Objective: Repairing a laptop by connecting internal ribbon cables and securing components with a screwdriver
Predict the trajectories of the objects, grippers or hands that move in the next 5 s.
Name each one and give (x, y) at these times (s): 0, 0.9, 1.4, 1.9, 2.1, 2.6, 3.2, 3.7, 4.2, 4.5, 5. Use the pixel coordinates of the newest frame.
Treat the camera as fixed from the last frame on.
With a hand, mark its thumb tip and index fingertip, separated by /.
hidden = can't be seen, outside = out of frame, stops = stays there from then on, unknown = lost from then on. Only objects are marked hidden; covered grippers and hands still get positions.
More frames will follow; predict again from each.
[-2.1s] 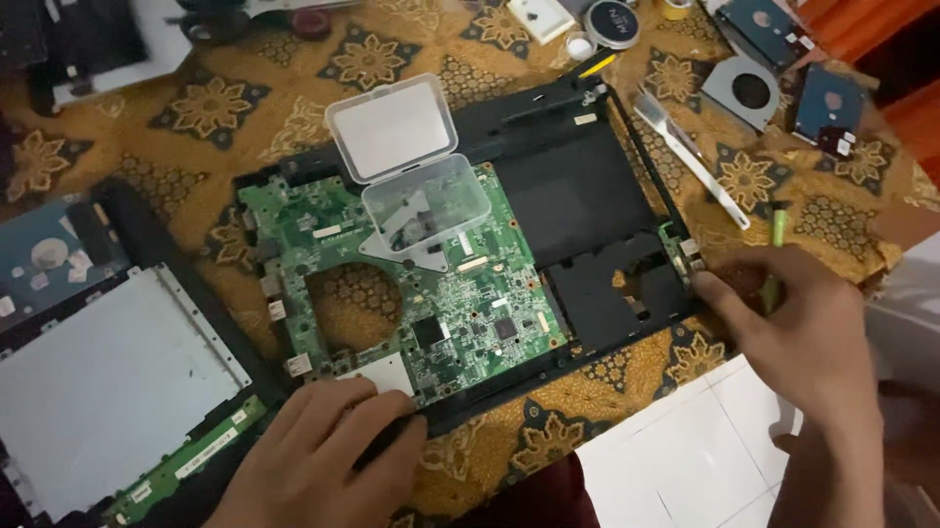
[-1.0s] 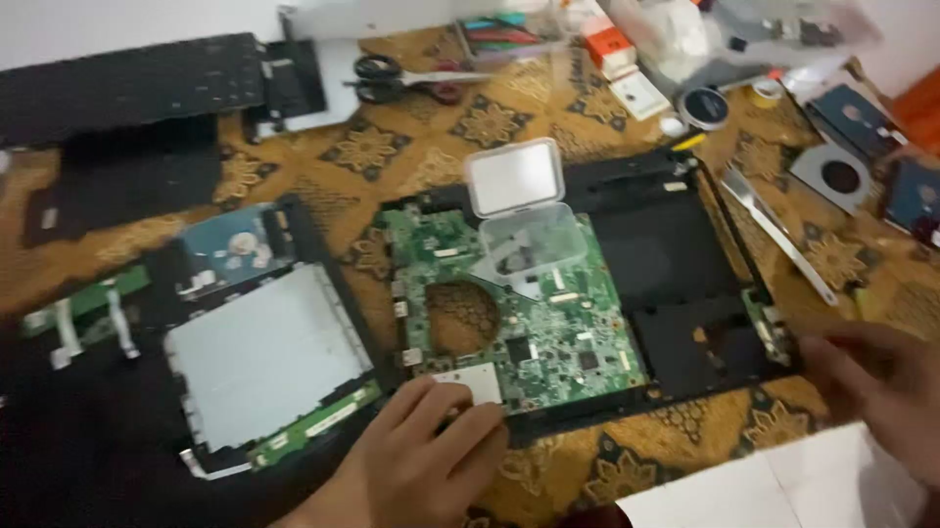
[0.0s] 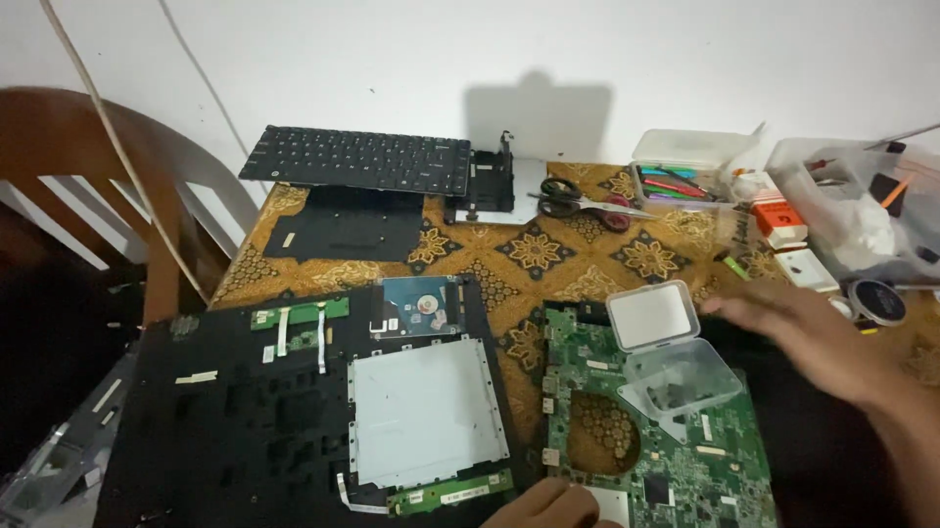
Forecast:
clear plastic screw box with hinged lid: (667, 349) (635, 252) stops
green screwdriver: (739, 271) (702, 238) (684, 221) (692, 261) stops
black ribbon cable with white label: hidden hidden hidden hidden hidden hidden (510, 189) (677, 416) (785, 519) outside outside
left hand: (628, 518)/outside outside outside outside (624, 525)/outside (607, 511)/(587, 519) outside (586, 485)/(578, 388) outside/(753, 501) outside/(796, 514) outside/(729, 499)
right hand: (738, 301)/(707, 308) (660, 227)/(680, 253) (662, 227)/(677, 244) (678, 233)/(700, 246) (520, 225)/(527, 229) (475, 206)/(499, 225) (521, 202)/(519, 214) (761, 456)/(766, 463) outside/(842, 504) outside outside/(763, 506)

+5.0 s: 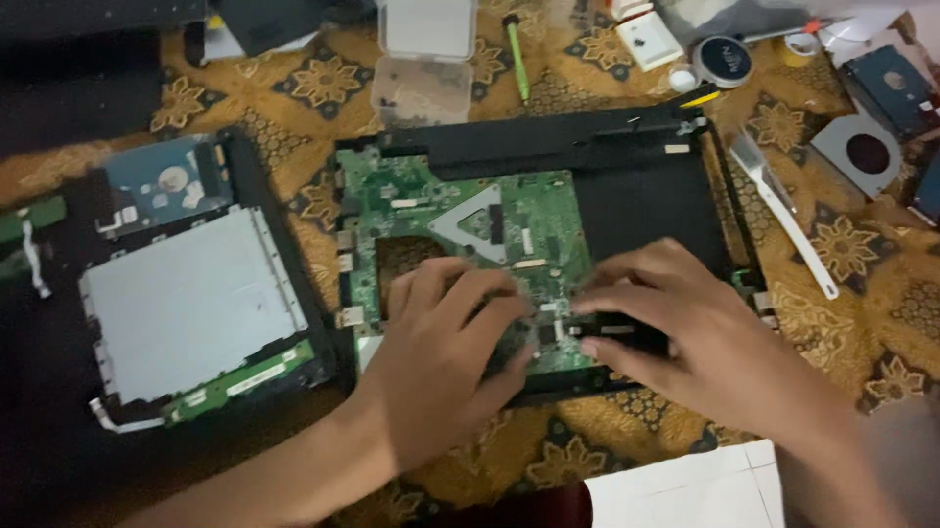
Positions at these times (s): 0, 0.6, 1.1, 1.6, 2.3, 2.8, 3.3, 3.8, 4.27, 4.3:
black ribbon cable with white label: (617, 330) (627, 314) (666, 339) (652, 337) (643, 340) (643, 338) (677, 334) (748, 328) stops
small green USB port board: (758, 299) (758, 299) (758, 299) (758, 299) (758, 299) (758, 299) (758, 299) (784, 300) (792, 296) (792, 295)
left hand: (532, 353)/(532, 314) (529, 357)/(537, 337) (541, 357)/(551, 325) (542, 356)/(546, 324) (542, 357)/(549, 320) (543, 355)/(549, 320) (576, 355)/(589, 309) (733, 344)/(728, 308) (730, 344)/(735, 316) (729, 344)/(734, 316)
right hand: (594, 352)/(574, 311) (642, 337)/(615, 314) (631, 375)/(601, 327) (634, 363)/(600, 334) (618, 361)/(596, 313) (613, 361)/(592, 310) (800, 351)/(810, 333) (782, 352)/(767, 332) (794, 347)/(772, 328) (793, 347)/(770, 328)

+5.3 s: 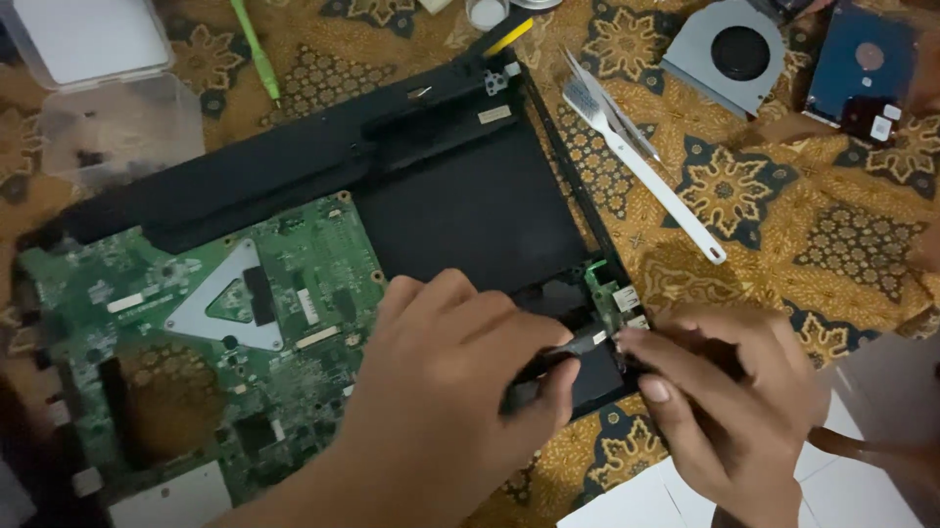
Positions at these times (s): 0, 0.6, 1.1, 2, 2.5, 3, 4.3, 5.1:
black ribbon cable with white label: (558, 356) (542, 391) (541, 384) (464, 424) (523, 379) (507, 389) (511, 385) (513, 383)
left hand: (575, 369)/(570, 344) (572, 389)/(575, 396) (431, 355)/(460, 354) (225, 519)/(249, 427) (359, 503)/(344, 427) (361, 503)/(359, 421) (373, 498)/(369, 431) (380, 452)/(395, 410)
right hand: (653, 370)/(629, 332) (553, 398)/(561, 368) (550, 378)/(561, 397) (489, 444)/(478, 424) (544, 396)/(519, 357) (547, 390)/(501, 352) (549, 384)/(507, 345) (549, 383)/(513, 351)

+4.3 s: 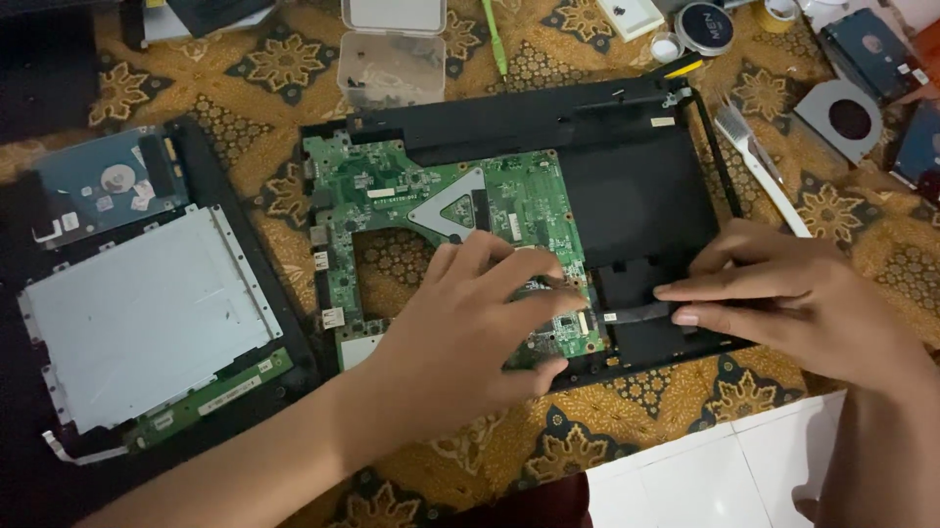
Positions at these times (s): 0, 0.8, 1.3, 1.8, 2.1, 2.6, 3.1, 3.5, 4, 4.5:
black ribbon cable with white label: (667, 309) (665, 311) (649, 319) (665, 309) (664, 307) (661, 302) (657, 299) (659, 296) (699, 294) (733, 280)
small green USB port board: (746, 283) (746, 283) (746, 283) (746, 283) (746, 283) (746, 283) (746, 283) (746, 283) (746, 283) (765, 300)
left hand: (563, 365)/(577, 309) (568, 334)/(588, 303) (561, 306)/(580, 306) (556, 302)/(579, 308) (554, 304)/(579, 310) (548, 297)/(580, 308) (565, 306)/(585, 307) (560, 304)/(583, 309) (667, 313)/(679, 273) (730, 275)/(718, 272)
right hand: (691, 319)/(659, 284) (689, 319)/(660, 291) (642, 360)/(649, 326) (592, 359)/(597, 336) (591, 356)/(597, 337) (589, 349)/(592, 337) (586, 342)/(590, 334) (587, 344)/(589, 334) (801, 303)/(792, 282) (811, 304)/(786, 282)

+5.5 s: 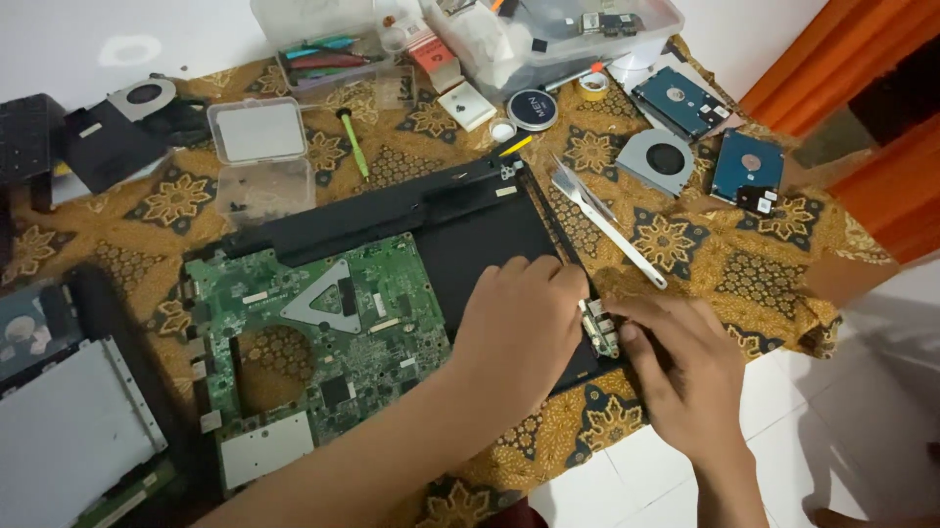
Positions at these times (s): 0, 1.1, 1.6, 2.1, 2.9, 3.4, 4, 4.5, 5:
black ribbon cable with white label: (582, 312) (579, 324) (582, 320) (581, 320) (572, 329) stops
left hand: (571, 308)/(568, 312) (577, 329)/(565, 342) (575, 324)/(571, 340) (586, 326)/(585, 322) (572, 325)/(536, 346) (566, 323)/(556, 341) (569, 330)/(562, 341) (561, 335)/(559, 355) (559, 330)/(543, 353)

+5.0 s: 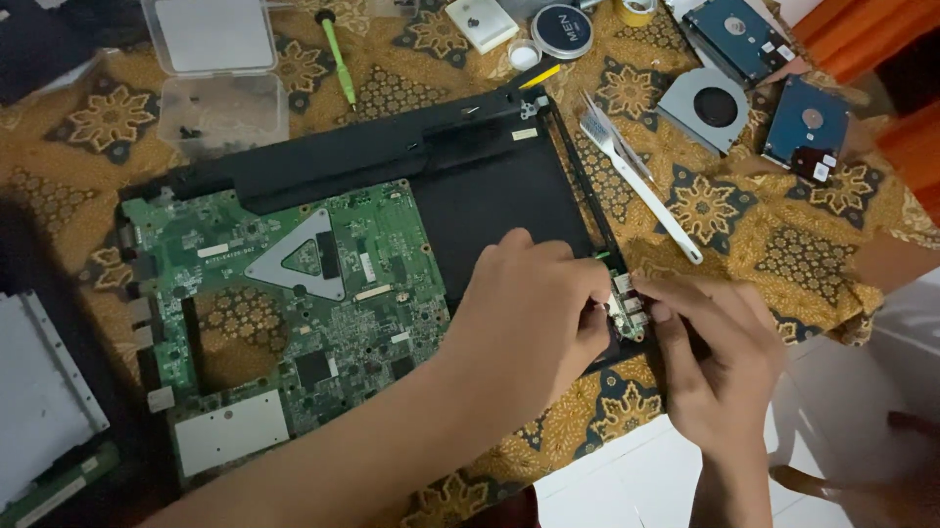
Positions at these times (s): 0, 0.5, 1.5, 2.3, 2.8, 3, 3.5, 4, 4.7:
black ribbon cable with white label: (598, 308) (605, 310) (542, 331) stops
left hand: (579, 308)/(563, 336) (596, 318)/(589, 311) (595, 280)/(607, 290) (592, 275)/(579, 275) (614, 298)/(591, 285) (610, 295)/(593, 288) (613, 296)/(603, 287) (625, 277)/(603, 279) (609, 282)/(601, 290)
right hand: (667, 303)/(638, 286) (672, 304)/(640, 288) (650, 318)/(643, 290) (620, 321)/(628, 293) (622, 328)/(646, 294) (619, 325)/(654, 284) (618, 325)/(656, 280) (619, 325)/(654, 265) (642, 331)/(646, 315)

